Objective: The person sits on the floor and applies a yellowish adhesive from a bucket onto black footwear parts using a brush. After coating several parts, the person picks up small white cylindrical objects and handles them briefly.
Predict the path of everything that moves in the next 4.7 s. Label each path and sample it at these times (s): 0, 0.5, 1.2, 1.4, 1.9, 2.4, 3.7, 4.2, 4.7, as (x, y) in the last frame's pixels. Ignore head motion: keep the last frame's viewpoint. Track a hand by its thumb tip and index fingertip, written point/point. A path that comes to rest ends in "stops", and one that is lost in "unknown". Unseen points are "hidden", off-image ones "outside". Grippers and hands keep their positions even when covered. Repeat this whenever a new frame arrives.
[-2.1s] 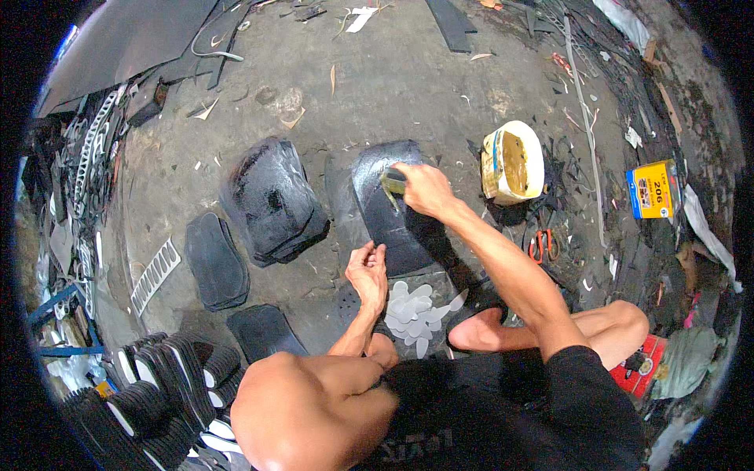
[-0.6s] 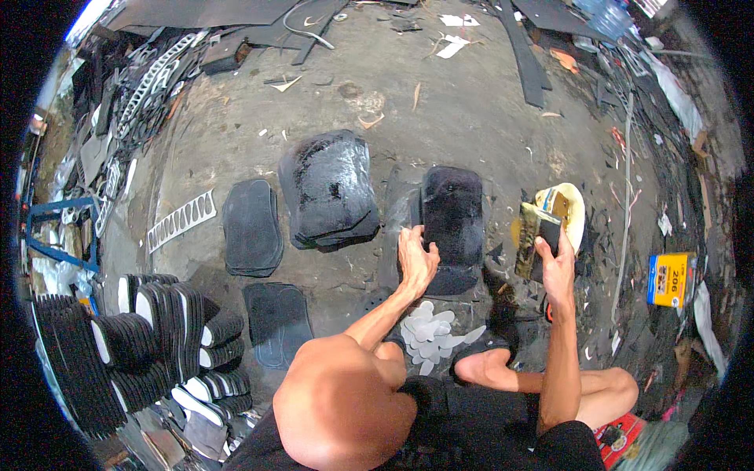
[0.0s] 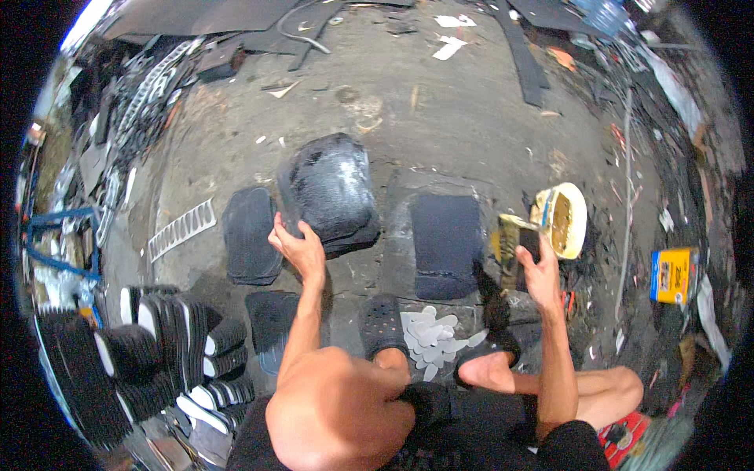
glue spreader brush with black handle: (520, 246) (478, 232) (478, 232) (488, 230) (475, 231) (403, 204) (460, 216) (452, 218) (456, 233)
left hand: (301, 227)/(281, 219) (431, 269)/(405, 242) (431, 247)/(431, 229) (438, 243)/(437, 224) (420, 241)/(408, 225) (417, 254)/(417, 229) (420, 283)/(408, 266) (421, 281)/(411, 266) (411, 286)/(404, 272)
right hand: (514, 246)/(528, 226) (477, 226)/(488, 216) (478, 227)/(488, 217) (491, 225)/(502, 216) (474, 227)/(485, 220) (423, 199)/(416, 186) (484, 223)/(465, 210) (469, 223)/(454, 211) (464, 243)/(461, 228)

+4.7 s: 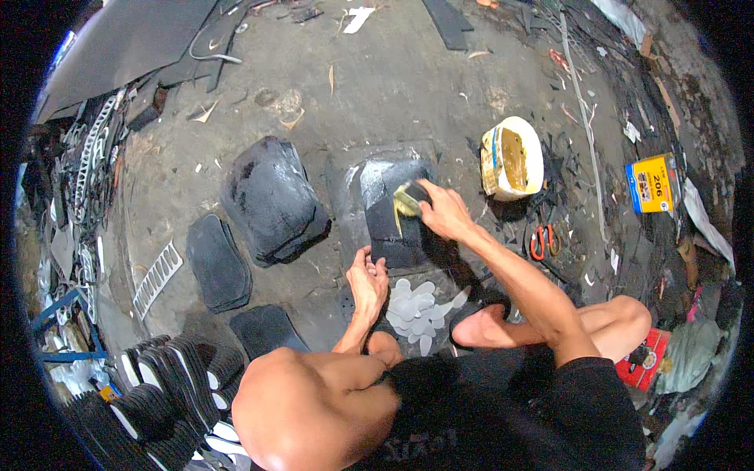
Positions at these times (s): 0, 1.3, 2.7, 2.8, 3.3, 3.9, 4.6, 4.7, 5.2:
glue spreader brush with black handle: (411, 198) (527, 156) (515, 219) (525, 215) (523, 217) (538, 170) (522, 179) (531, 183) (531, 183)
black rubber sole sheet: (396, 213) (410, 207) (402, 207) (407, 202) (271, 194) stops
left hand: (382, 262)/(372, 251) (390, 254)/(369, 238) (396, 228)/(388, 209) (386, 207)/(382, 187) (252, 235)/(228, 231) (346, 237)/(335, 223) (346, 237)/(373, 193) (351, 248)/(376, 194) (361, 235)/(352, 204)
right hand: (423, 206)/(415, 192) (528, 177)/(530, 153) (527, 229)/(534, 204) (530, 226)/(538, 201) (524, 228)/(531, 203) (557, 174)/(553, 179) (524, 181)/(527, 172) (495, 195)/(496, 186) (425, 273)/(424, 254)

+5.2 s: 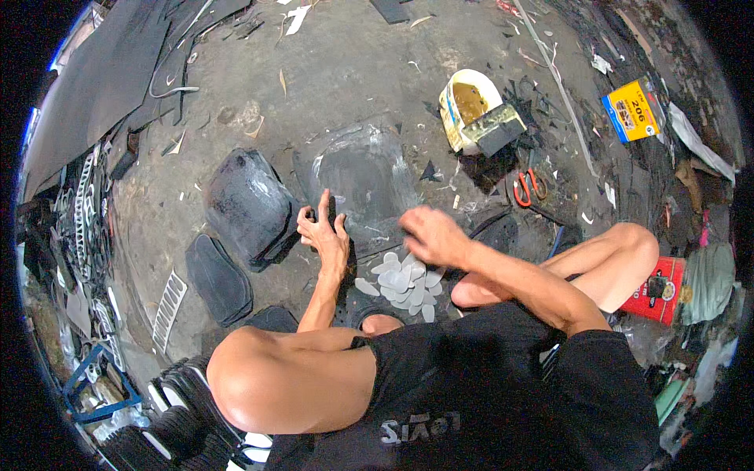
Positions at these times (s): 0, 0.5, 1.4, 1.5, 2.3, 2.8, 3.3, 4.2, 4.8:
bunch of stacked white oval pads: hidden hidden hidden hidden hidden outside (377, 467) outside (306, 431)
left hand: (343, 221)/(327, 194) (357, 250)/(332, 195) (359, 235)/(317, 212) (358, 244)/(314, 217) (287, 260)/(266, 252) (373, 437)/(386, 430) (365, 450)/(376, 460) (363, 459)/outside (307, 425)/(298, 409)
right hand: (411, 244)/(406, 226) (395, 278)/(377, 263) (354, 139)/(348, 125) (347, 141)/(340, 126) (364, 150)/(359, 137) (362, 204)/(356, 198) (326, 437)/(330, 443) (322, 458)/(331, 464) (317, 329)/(311, 322)

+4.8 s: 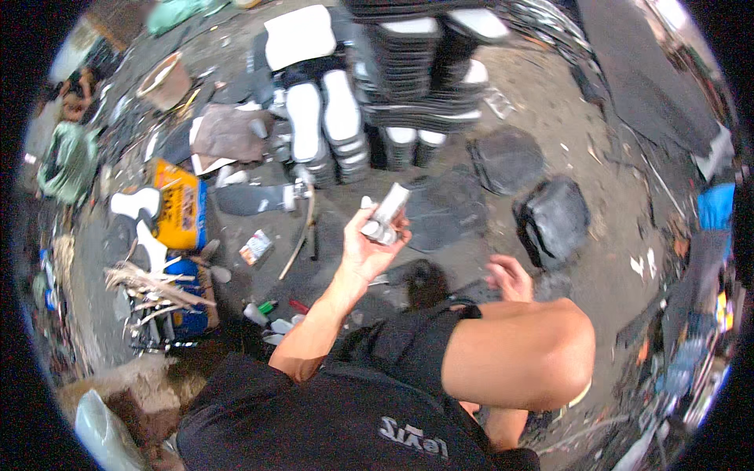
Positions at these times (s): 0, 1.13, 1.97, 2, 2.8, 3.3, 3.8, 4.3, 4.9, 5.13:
bunch of stacked white oval pads: (384, 217) (475, 261) (458, 280) (452, 282) (492, 282) (496, 280) (496, 281) (492, 284) (535, 307) (504, 286)
bunch of stacked white oval pads: (216, 263) (216, 263) (216, 263) (216, 263) (211, 254) (291, 303) (311, 311) (310, 314) (503, 240) (510, 251)
left hand: (367, 208)/(386, 203) (465, 251)/(472, 249) (444, 245)/(439, 245) (438, 248)/(433, 247) (223, 242)/(211, 242) (296, 315)/(280, 289) (299, 339)/(317, 312) (307, 329)/(330, 320) (483, 262)/(509, 233) (502, 270)/(517, 248)
right hand: (490, 267)/(490, 259) (496, 255)/(487, 256) (452, 266)/(444, 252) (449, 271)/(443, 257) (502, 266)/(499, 260) (503, 265)/(499, 259) (501, 266)/(497, 258) (502, 271)/(497, 263) (538, 294)/(533, 289) (508, 280)/(505, 277)

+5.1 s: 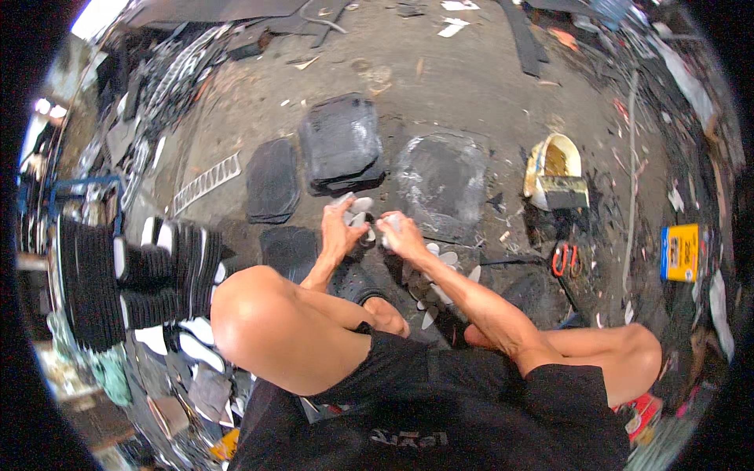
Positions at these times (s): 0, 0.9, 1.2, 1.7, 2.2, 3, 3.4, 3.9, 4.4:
bunch of stacked white oval pads: (390, 228) (362, 228) stops
small stack of white teardrop pads: hidden (396, 256) (400, 272) (408, 269) (405, 269) (407, 270) (404, 276) (409, 272) (391, 262)
left hand: (373, 224)/(358, 199) (385, 244)/(402, 254) (402, 251)/(408, 267) (411, 253)/(418, 265) (406, 252)/(415, 266) (406, 255)/(416, 266) (404, 253)/(415, 269) (408, 251)/(417, 266) (391, 249)/(400, 259)
right hand: (384, 221)/(388, 217) (409, 244)/(417, 240) (405, 271)/(409, 264) (425, 255)/(431, 255) (410, 270)/(414, 264) (418, 263)/(422, 261) (405, 270)/(407, 262) (406, 272)/(414, 265) (445, 249)/(453, 252)

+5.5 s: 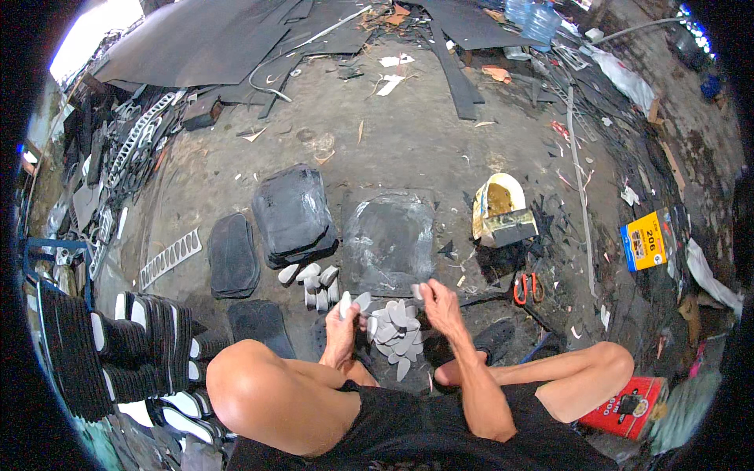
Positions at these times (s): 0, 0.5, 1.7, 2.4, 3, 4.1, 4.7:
small stack of white teardrop pads: (346, 305) (382, 330) (334, 288) stops
left hand: (362, 307)/(366, 310) (381, 312)/(395, 325) (331, 281)/(319, 263) (368, 306)/(380, 307) (371, 306)/(381, 316) (367, 306)/(377, 315) (388, 312)/(380, 318)
right hand: (412, 295)/(418, 302) (378, 331)/(390, 321) (403, 308)/(410, 304) (376, 325)/(383, 316) (379, 323)/(384, 316) (413, 299)/(420, 301) (415, 320)/(412, 310)

